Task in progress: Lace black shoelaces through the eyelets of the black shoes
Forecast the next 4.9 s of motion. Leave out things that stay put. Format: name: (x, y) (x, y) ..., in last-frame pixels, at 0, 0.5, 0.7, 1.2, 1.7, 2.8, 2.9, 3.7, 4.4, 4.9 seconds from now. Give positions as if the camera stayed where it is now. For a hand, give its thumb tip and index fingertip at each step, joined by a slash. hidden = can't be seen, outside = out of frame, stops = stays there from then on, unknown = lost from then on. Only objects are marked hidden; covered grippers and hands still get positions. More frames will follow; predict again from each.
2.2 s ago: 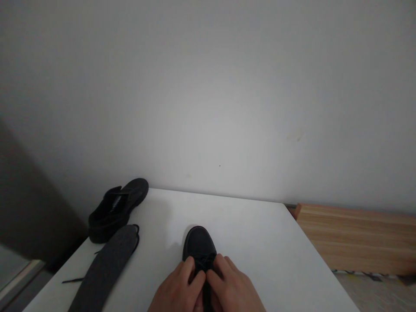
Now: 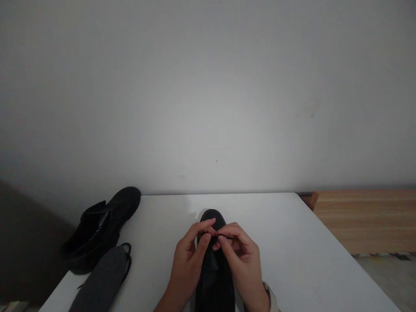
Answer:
black shoe: (214, 264) (216, 272) (216, 273) (214, 275) (216, 275) (213, 275) stops
left hand: (212, 234)/(217, 227) (218, 243)/(223, 249) (217, 239)/(218, 233) (220, 255)/(225, 254) (220, 260)/(226, 262) (216, 249)/(213, 252) (216, 249)/(212, 252) (210, 253)/(212, 262) (210, 253)/(211, 265) (213, 251)/(212, 258)
right hand: (219, 236)/(217, 236) (225, 234)/(224, 232) (232, 236)/(230, 232) (225, 253)/(217, 254) (234, 236)/(224, 230) (225, 237)/(215, 239) (226, 237)/(215, 237) (222, 253)/(216, 251) (219, 248)/(218, 250) (224, 244)/(223, 249)

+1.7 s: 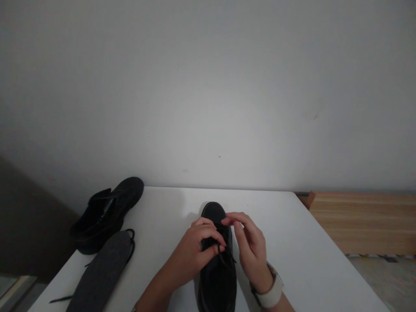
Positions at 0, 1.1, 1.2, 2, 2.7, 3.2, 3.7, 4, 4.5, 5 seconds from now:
left hand: (221, 246)/(227, 248) (218, 236)/(215, 239) (218, 236)/(214, 239) (212, 239)/(214, 247) (212, 239)/(213, 249) (215, 238)/(214, 243) (211, 236)/(211, 240) (212, 238)/(214, 242) (216, 235)/(214, 236) (220, 243)/(223, 248)
right hand: (236, 224)/(226, 218) (227, 225)/(217, 227) (227, 225)/(217, 225) (222, 241)/(218, 238) (220, 235)/(220, 237) (226, 232)/(224, 236) (231, 228)/(228, 229) (231, 236)/(225, 229) (229, 237)/(227, 241) (226, 237)/(221, 242)

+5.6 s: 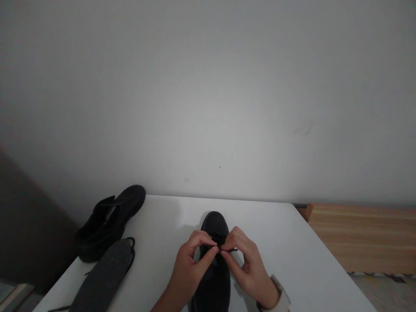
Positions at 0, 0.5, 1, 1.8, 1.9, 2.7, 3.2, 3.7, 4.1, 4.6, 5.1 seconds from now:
left hand: (215, 247)/(215, 249) (213, 251)/(207, 255) (215, 249)/(216, 251) (216, 249)/(217, 253) (216, 248)/(217, 251) (215, 253)/(212, 255) (213, 250)/(217, 248) (210, 249)/(219, 251) (213, 248)/(217, 257) (213, 247)/(213, 250) (210, 250)/(209, 256)
right hand: (224, 250)/(224, 258) (223, 254)/(227, 262) (224, 249)/(224, 255) (225, 248)/(223, 251) (225, 249)/(223, 252) (224, 251)/(222, 254) (220, 250)/(221, 254) (222, 246)/(223, 258) (219, 244)/(217, 249) (224, 250)/(223, 250) (226, 247)/(225, 248)

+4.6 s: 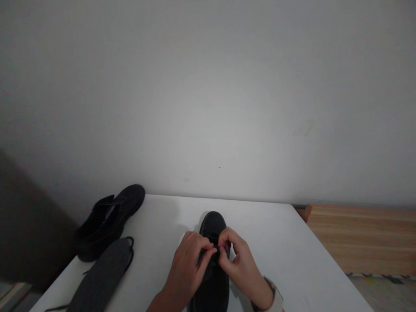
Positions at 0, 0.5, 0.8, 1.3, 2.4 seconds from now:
black shoe: (212, 266) (213, 264) (211, 261) (213, 262) (297, 237)
left hand: (211, 247)/(211, 250) (208, 249)/(207, 255) (199, 235)/(202, 237) (198, 233)/(202, 238) (222, 252)/(223, 265)
right hand: (222, 249)/(221, 250) (224, 247)/(223, 248) (227, 239)/(225, 233) (223, 263)/(224, 237) (313, 222)/(311, 215)

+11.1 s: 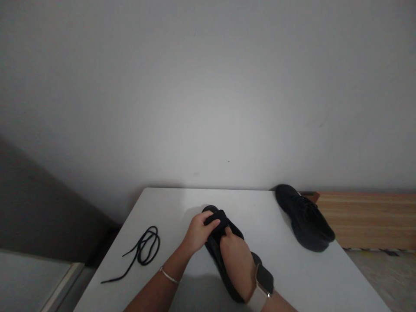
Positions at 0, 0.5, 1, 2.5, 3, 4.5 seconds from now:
black shoe: (226, 247) (225, 247) (223, 249) (226, 253) (223, 253) (220, 254)
left hand: (221, 220)/(218, 224) (220, 221)/(219, 225) (220, 221)/(219, 225) (221, 220)/(218, 226) (211, 256)/(225, 246) (135, 246)/(135, 253)
right hand: (229, 241)/(223, 242) (233, 248)/(227, 254) (225, 236)/(221, 241) outside/(243, 301) (228, 302)/(226, 269) (226, 287)/(220, 269)

